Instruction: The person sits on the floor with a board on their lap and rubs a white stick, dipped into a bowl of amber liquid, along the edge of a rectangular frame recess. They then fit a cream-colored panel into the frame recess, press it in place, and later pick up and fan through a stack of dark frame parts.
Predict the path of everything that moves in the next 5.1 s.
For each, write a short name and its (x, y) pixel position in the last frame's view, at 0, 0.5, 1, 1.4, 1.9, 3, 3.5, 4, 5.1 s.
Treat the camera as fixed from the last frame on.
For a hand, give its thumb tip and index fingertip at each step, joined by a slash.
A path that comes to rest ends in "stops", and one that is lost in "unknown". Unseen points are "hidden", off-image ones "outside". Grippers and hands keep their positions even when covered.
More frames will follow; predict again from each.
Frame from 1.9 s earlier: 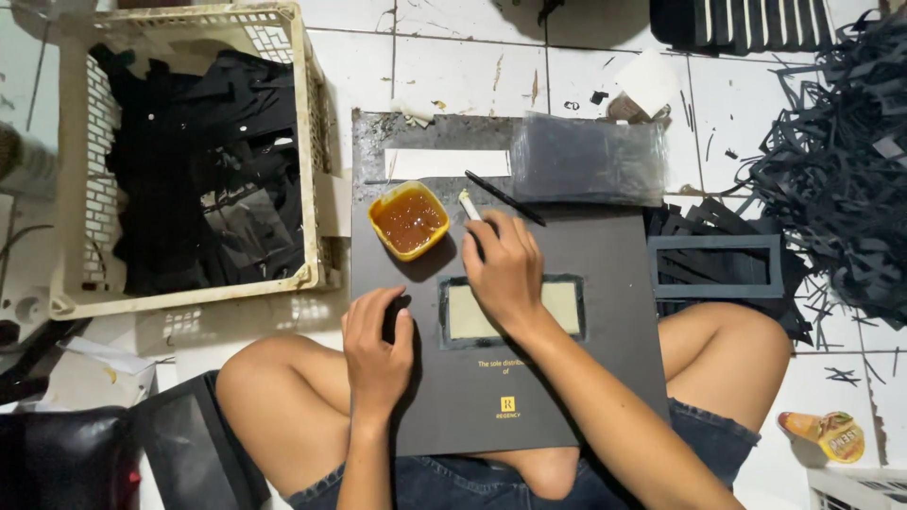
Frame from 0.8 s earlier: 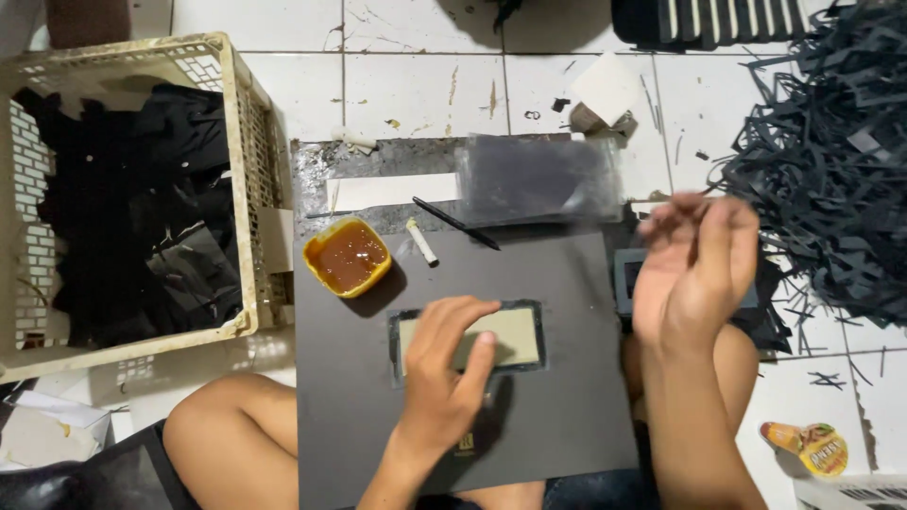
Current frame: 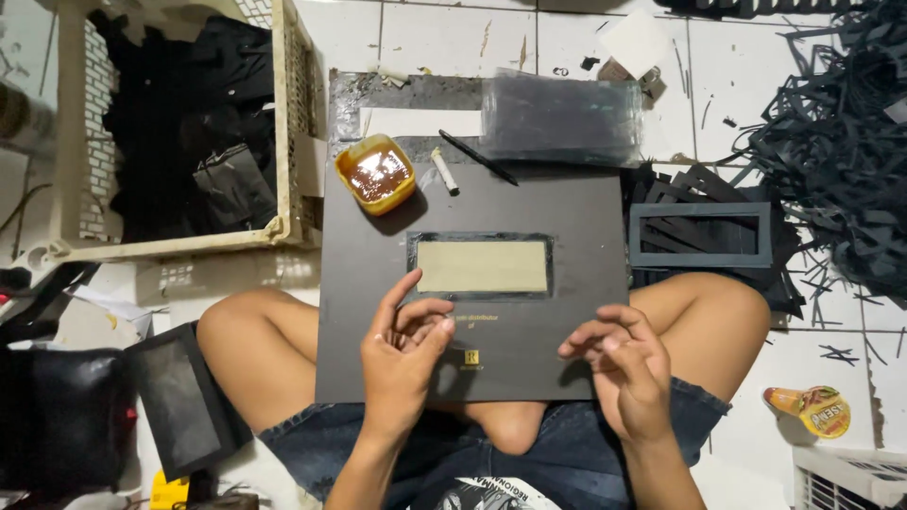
clear plastic sheet: (517, 333) (494, 268) (485, 257) (480, 255) (480, 256) (475, 256) (474, 257) (474, 255) (467, 262)
left hand: (448, 331)/(417, 274) (424, 278)/(431, 279) (427, 270)/(429, 269) (429, 269)/(431, 268) (428, 271)/(429, 267) (410, 268)/(406, 282) (408, 270)/(400, 284) (412, 276)/(404, 235) (394, 233)/(382, 232)
right hand: (612, 342)/(601, 311) (566, 273)/(566, 254) (558, 255)/(558, 242) (555, 257)/(553, 243) (551, 263)/(547, 242) (541, 274)/(542, 244) (541, 273)/(542, 243) (540, 273)/(541, 242) (416, 263)/(398, 249)

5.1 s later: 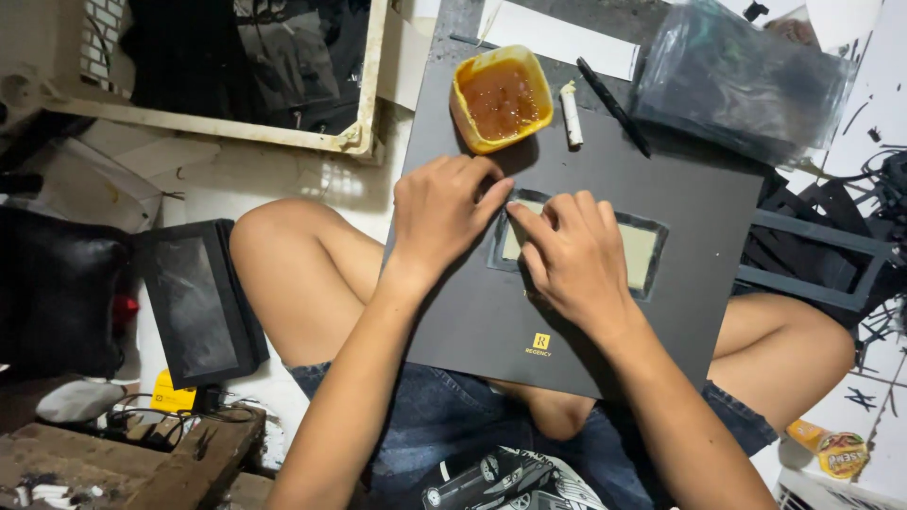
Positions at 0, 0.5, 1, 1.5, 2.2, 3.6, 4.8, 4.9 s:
left hand: (510, 187)/(493, 180) (511, 186)/(491, 179) (515, 187)/(493, 179) (516, 191)/(495, 181) (517, 193)/(501, 181) (506, 202)/(522, 179) (501, 249)/(523, 172) (502, 251)/(524, 172)
right hand: (526, 230)/(511, 207) (514, 264)/(500, 243) (547, 227)/(530, 199) (574, 233)/(560, 206) (659, 261)/(643, 230) (669, 269)/(652, 248) (564, 290)/(539, 265) (584, 295)/(562, 272)

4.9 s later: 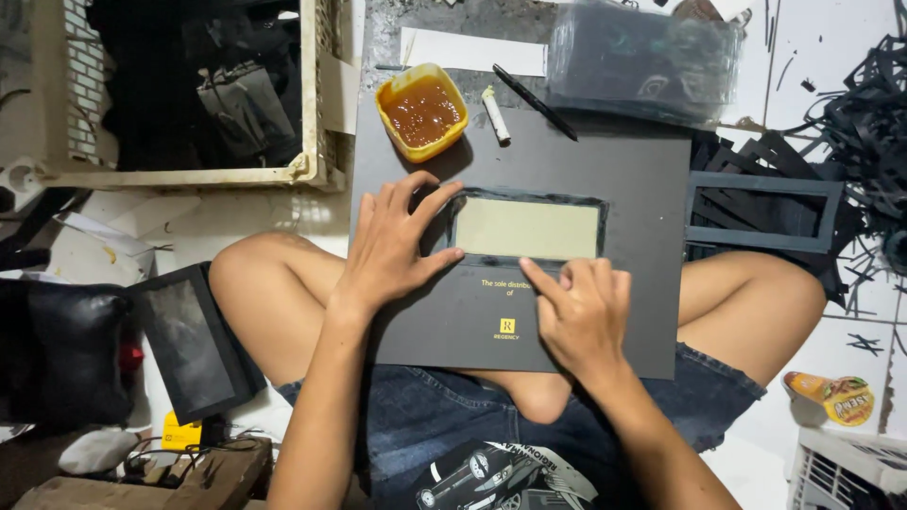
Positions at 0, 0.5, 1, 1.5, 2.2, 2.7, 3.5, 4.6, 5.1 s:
clear plastic sheet: (526, 229) (526, 229) (535, 235) (554, 233) (540, 302) (531, 296) stops
black rectangular frame: (526, 229) (526, 229) (535, 235) (554, 233) (540, 302) (531, 296) stops
left hand: (460, 256)/(461, 181) (461, 257)/(465, 189) (460, 206)/(461, 193) (493, 231)/(493, 231) (464, 275)/(466, 267) (451, 283)/(464, 260) (453, 267)/(443, 247) (552, 262)/(553, 243) (595, 259)/(594, 237)
right hand: (550, 287)/(523, 268) (632, 296)/(607, 275) (648, 277)/(646, 253) (653, 279)/(657, 254) (633, 305)/(629, 261) (612, 291)/(608, 264) (493, 296)/(481, 270) (616, 298)/(603, 275) (619, 329)/(601, 305)

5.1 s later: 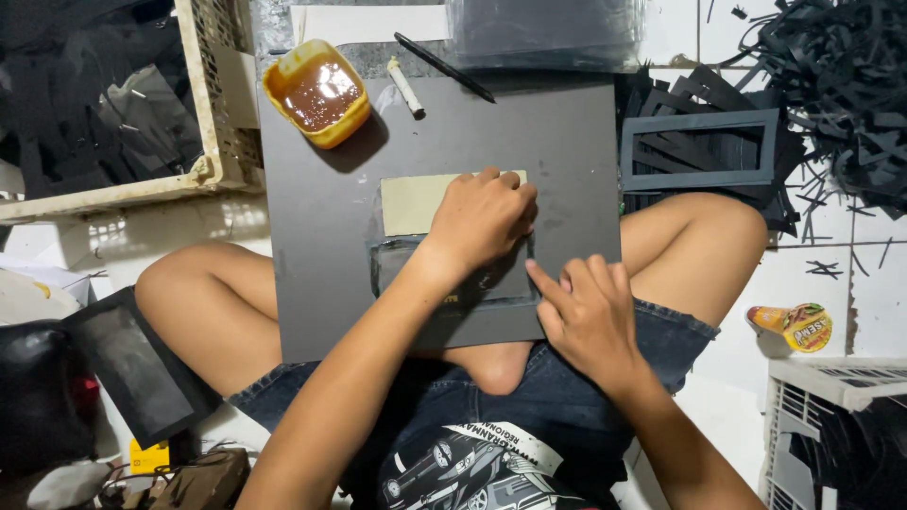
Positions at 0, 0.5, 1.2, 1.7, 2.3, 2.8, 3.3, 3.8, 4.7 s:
left hand: (522, 225)/(518, 203) (519, 229)/(524, 203) (374, 312)/(354, 289) (374, 310)/(351, 293) (375, 317)/(363, 297) (368, 245)/(348, 231) (370, 241)/(352, 226) (372, 246)/(353, 225) (363, 242)/(356, 228)
right hand: (548, 292)/(527, 270) (552, 321)/(530, 297) (423, 336)/(399, 313) (478, 330)/(451, 304) (566, 313)/(553, 287) (385, 280)/(362, 259) (390, 335)/(368, 312) (395, 276)/(366, 248) (481, 257)/(487, 253)

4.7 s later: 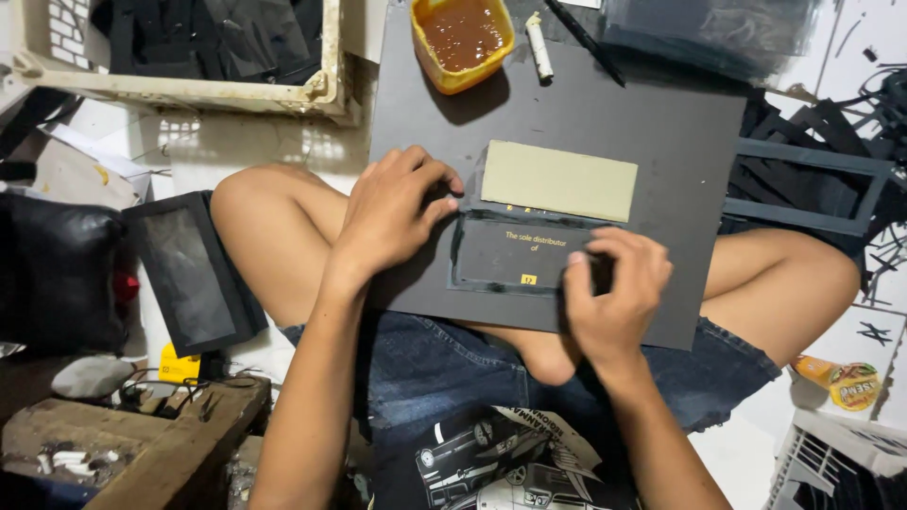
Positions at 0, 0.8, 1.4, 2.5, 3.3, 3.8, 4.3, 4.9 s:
right hand: (575, 252)/(586, 251) (456, 320)/(457, 333) (634, 320)/(619, 268) (652, 224)/(659, 188) (456, 309)/(435, 278) (468, 274)/(455, 238) (503, 257)/(486, 227) (664, 279)/(667, 249)

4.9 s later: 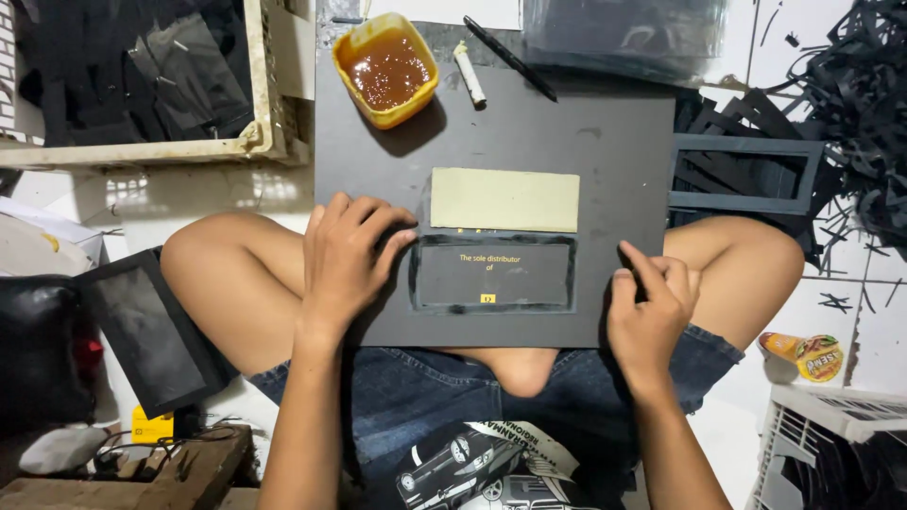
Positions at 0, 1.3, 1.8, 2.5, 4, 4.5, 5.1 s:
clear plastic sheet: (493, 273) (517, 263) (497, 297) (499, 282) stops
black rectangular frame: (493, 273) (517, 260) (497, 297) (499, 282) stops
left hand: (413, 233)/(411, 223) (442, 260)/(452, 255) (409, 299)/(414, 274) (410, 255)/(423, 246) (417, 256)/(427, 248) (417, 255)/(427, 248) (565, 247)/(566, 233)
right hand: (620, 272)/(618, 243) (584, 270)/(595, 241) (590, 315)/(589, 278) (575, 287)/(572, 254) (517, 278)/(505, 250) (574, 278)/(559, 261) (586, 286)/(573, 264)

